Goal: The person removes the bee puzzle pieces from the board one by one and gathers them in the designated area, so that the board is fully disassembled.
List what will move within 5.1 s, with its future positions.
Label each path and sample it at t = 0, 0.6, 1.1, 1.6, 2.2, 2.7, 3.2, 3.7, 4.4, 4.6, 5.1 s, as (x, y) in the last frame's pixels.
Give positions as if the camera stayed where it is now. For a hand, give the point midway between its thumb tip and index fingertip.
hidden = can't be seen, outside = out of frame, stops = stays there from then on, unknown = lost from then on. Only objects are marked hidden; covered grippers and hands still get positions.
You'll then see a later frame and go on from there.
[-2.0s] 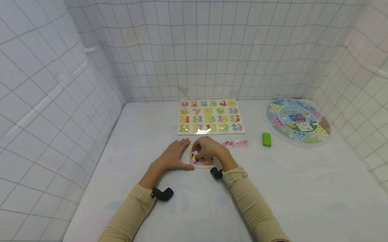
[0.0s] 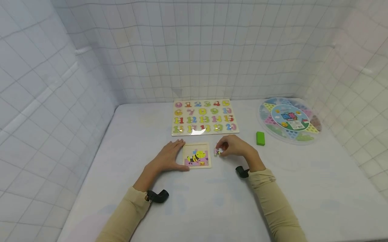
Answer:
right hand: (213, 153) (217, 153) (217, 153) (217, 153) (211, 153) (203, 153) (190, 154) stops

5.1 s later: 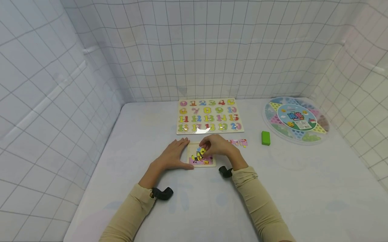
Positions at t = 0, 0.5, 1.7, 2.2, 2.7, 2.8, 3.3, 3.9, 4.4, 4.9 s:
puzzle piece with striped bee body and blue wing: (201, 152) (201, 152) (223, 151) (237, 149) (235, 150) (236, 150) (235, 150) (236, 150) hidden hidden
right hand: (195, 153) (195, 152) (217, 151) (232, 150) (231, 150) (231, 150) (231, 150) (231, 150) (215, 151) (202, 152)

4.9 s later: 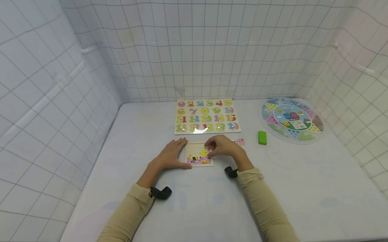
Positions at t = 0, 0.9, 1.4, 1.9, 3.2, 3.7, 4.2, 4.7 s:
puzzle piece with yellow bee face: (206, 153) (205, 153) (206, 153) (205, 153) (206, 152) (219, 152) (240, 149) (242, 150)
right hand: (200, 152) (199, 154) (201, 154) (200, 154) (201, 153) (214, 152) (235, 150) (237, 150)

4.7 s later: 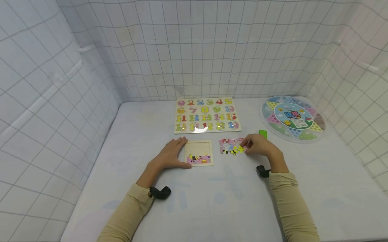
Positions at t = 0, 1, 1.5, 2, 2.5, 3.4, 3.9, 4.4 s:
right hand: (237, 149) (236, 150) (235, 149) (220, 149) (202, 152) (185, 160) stops

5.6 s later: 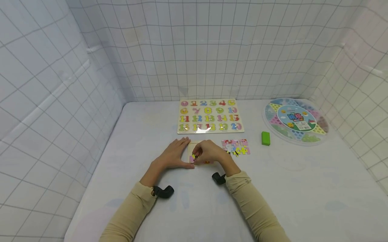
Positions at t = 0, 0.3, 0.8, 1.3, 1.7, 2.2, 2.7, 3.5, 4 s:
pink corner puzzle piece with yellow and black patch: (193, 159) (194, 158) (210, 156) (226, 158) (227, 158) (226, 159) (226, 159) (227, 158) hidden
right hand: (188, 160) (189, 159) (206, 157) (220, 158) (221, 160) (220, 160) (221, 160) (218, 158) (200, 158)

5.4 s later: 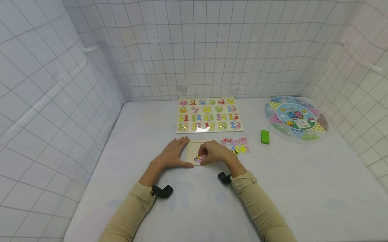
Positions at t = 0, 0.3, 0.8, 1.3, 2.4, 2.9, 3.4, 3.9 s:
pink edge puzzle piece with bee legs: (199, 159) (200, 159) (199, 159) (199, 159) (199, 159) (206, 158) (234, 156) (239, 158)
right hand: (194, 161) (194, 161) (195, 160) (194, 160) (194, 160) (201, 158) (226, 157) (232, 159)

